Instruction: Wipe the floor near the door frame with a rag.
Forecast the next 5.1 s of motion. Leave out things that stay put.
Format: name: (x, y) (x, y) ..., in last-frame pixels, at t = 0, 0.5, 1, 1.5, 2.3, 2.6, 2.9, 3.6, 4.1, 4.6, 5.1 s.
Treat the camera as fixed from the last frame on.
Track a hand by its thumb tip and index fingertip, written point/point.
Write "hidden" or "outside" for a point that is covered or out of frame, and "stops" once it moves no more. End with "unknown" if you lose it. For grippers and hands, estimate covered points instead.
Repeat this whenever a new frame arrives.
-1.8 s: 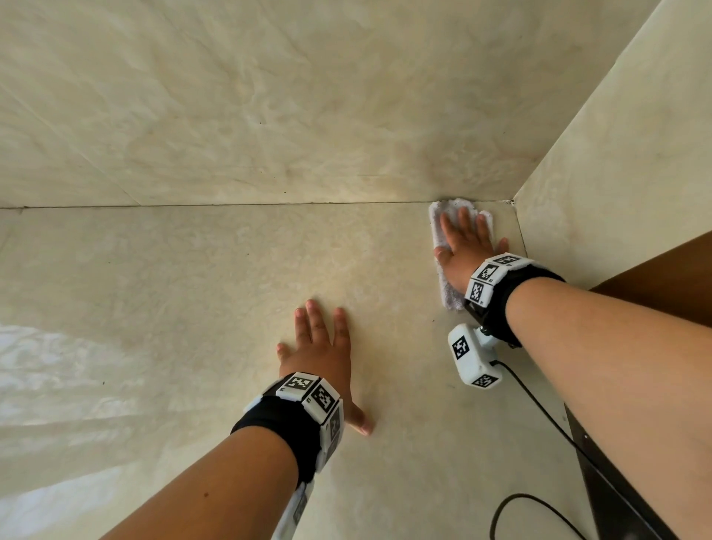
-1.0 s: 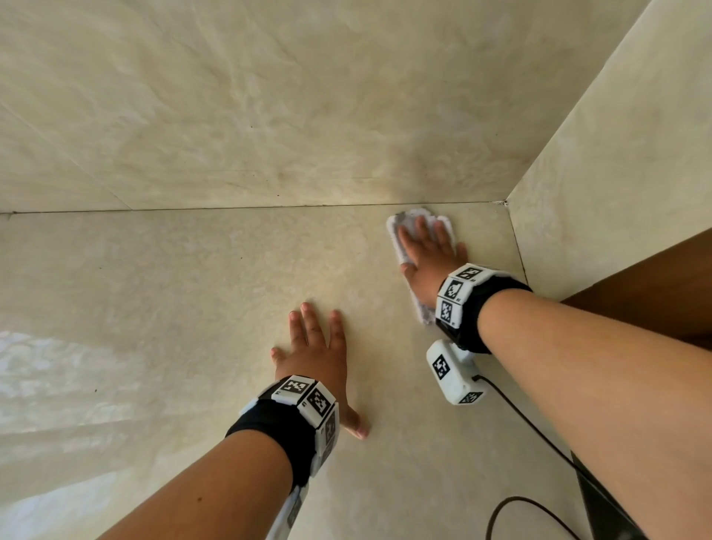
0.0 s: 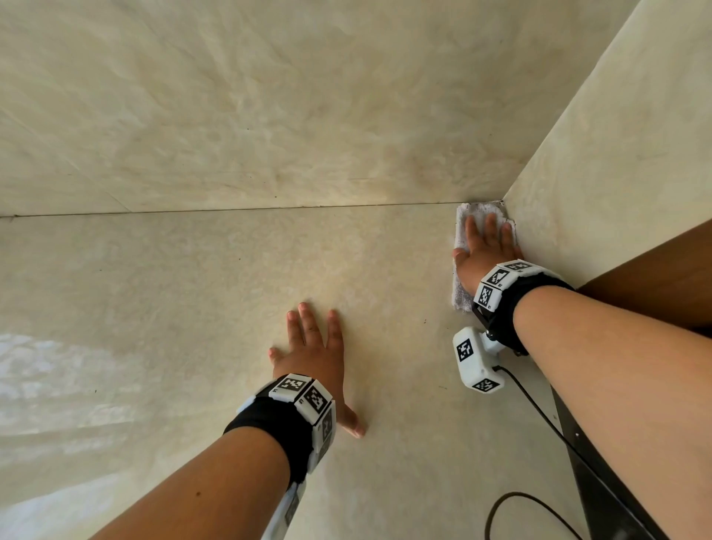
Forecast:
light gray rag: (482, 249) (465, 303) (385, 321) (404, 326) (466, 323) (424, 360) (417, 385) (429, 401) (451, 394) (473, 378) (456, 382)
left hand: (359, 431)/(329, 307) (357, 451)/(334, 320) (342, 439)/(315, 309) (353, 446)/(311, 321) (364, 451)/(309, 330) (356, 454)/(296, 334) (355, 462)/(297, 347) (354, 471)/(308, 347) (347, 458)/(316, 342) (348, 434)/(327, 355) (346, 405)/(338, 352)
right hand: (460, 246)/(473, 215) (438, 301)/(447, 259) (368, 328)/(364, 280) (389, 331)/(385, 285) (435, 325)/(442, 281) (407, 365)/(398, 318) (402, 393)/(386, 346) (411, 407)/(399, 357) (430, 394)/(428, 345) (450, 381)/(451, 334) (436, 386)/(428, 336)

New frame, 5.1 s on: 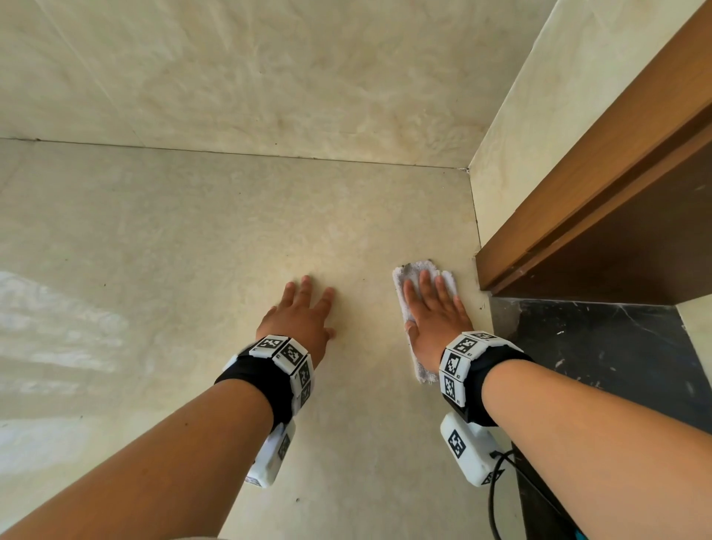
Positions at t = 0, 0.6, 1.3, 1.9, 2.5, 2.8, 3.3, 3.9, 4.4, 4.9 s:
light gray rag: (426, 315) (374, 330) (441, 313) (371, 329) (446, 317) (408, 316) (381, 306) (434, 300) (350, 317) (343, 313)
left hand: (328, 322)/(328, 278) (344, 352)/(327, 283) (351, 367)/(327, 285) (352, 364)/(327, 283) (353, 369)/(329, 288) (355, 369)/(331, 287) (360, 375)/(336, 289) (350, 392)/(325, 304) (336, 400)/(305, 310) (310, 411)/(265, 328)
right hand: (407, 316)/(407, 274) (363, 338)/(355, 293) (417, 313)/(431, 273) (359, 339)/(349, 291) (424, 315)/(440, 277) (388, 318)/(390, 273) (371, 312)/(360, 268) (416, 300)/(419, 258) (338, 325)/(316, 279) (329, 318)/(317, 273)

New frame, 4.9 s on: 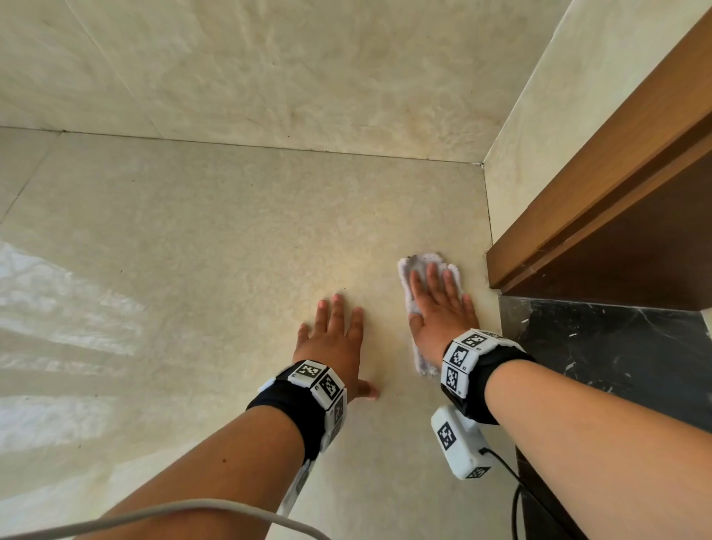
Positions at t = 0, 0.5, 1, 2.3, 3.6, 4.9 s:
light gray rag: (431, 308) (456, 305) (405, 323) (439, 333) (474, 326) (535, 344)
left hand: (376, 388)/(356, 299) (379, 378)/(354, 291) (391, 363)/(353, 291) (398, 397)/(378, 317) (393, 391)/(383, 306) (363, 397)/(344, 313)
right hand: (415, 309)/(416, 264) (430, 308)/(433, 264) (399, 330)/(391, 286) (429, 352)/(410, 309) (456, 339)/(451, 290) (505, 345)/(520, 305)

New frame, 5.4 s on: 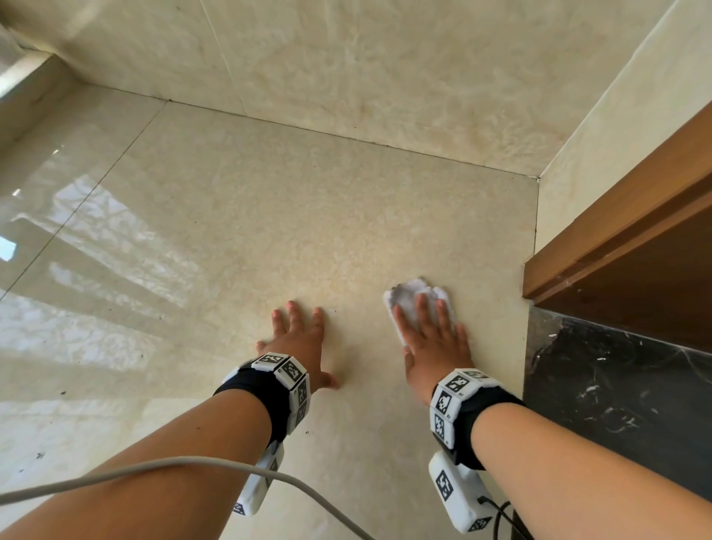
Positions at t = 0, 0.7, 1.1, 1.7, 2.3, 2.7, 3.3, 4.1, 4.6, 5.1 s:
light gray rag: (423, 330) (440, 329) (442, 328) (331, 357) (375, 336) (420, 318) (378, 310) (336, 341) (389, 301) (383, 294)
left hand: (336, 382)/(316, 302) (313, 386)/(291, 307) (302, 387)/(278, 310) (311, 369)/(282, 301) (301, 390)/(275, 308) (292, 402)/(266, 320) (283, 416)/(261, 326) (294, 432)/(263, 343) (307, 443)/(264, 358) (314, 437)/(268, 354)
right hand: (406, 344)/(400, 295) (421, 334)/(429, 291) (413, 336)/(421, 293) (328, 379)/(301, 341) (364, 348)/(356, 304) (399, 323)/(402, 285) (365, 327)/(350, 287) (345, 357)/(309, 325) (375, 311)/(362, 278) (362, 309)/(349, 274)

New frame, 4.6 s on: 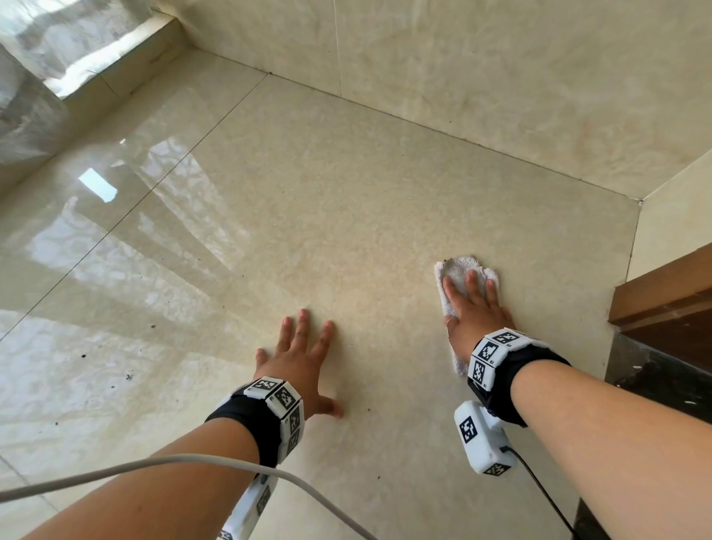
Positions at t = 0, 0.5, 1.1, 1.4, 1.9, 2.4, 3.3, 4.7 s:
light gray rag: (468, 308) (465, 299) (374, 322) (379, 314) (411, 290) (427, 296) (383, 301) (431, 315)
left hand: (341, 411)/(327, 316) (349, 408)/(332, 314) (324, 406)/(316, 311) (315, 396)/(313, 301) (310, 374)/(321, 282) (309, 374)/(332, 282) (338, 376)/(341, 280) (341, 387)/(322, 294)
right hand: (450, 313)/(447, 274) (436, 306)/(436, 266) (363, 343)/(348, 300) (366, 329)/(352, 286) (390, 297)/(390, 254) (399, 298)/(408, 256) (365, 311)/(361, 266) (423, 316)/(419, 293)

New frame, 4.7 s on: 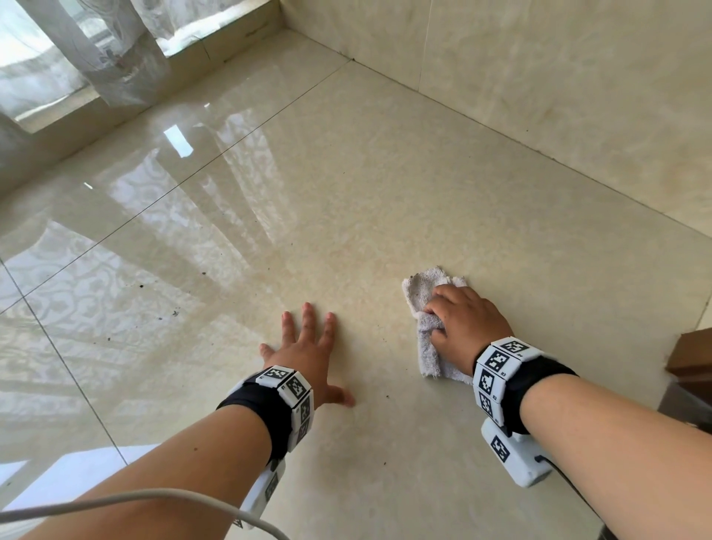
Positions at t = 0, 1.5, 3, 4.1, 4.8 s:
light gray rag: (437, 323) (397, 316) (378, 303) (423, 313) (474, 317)
left hand: (354, 402)/(328, 310) (338, 406)/(312, 316) (348, 415)/(320, 319) (395, 443)/(375, 335) (404, 433)/(386, 327)
right hand: (430, 324)/(424, 303) (378, 332)/(372, 294) (364, 322)/(356, 283) (401, 329)/(396, 286) (453, 329)/(456, 285)

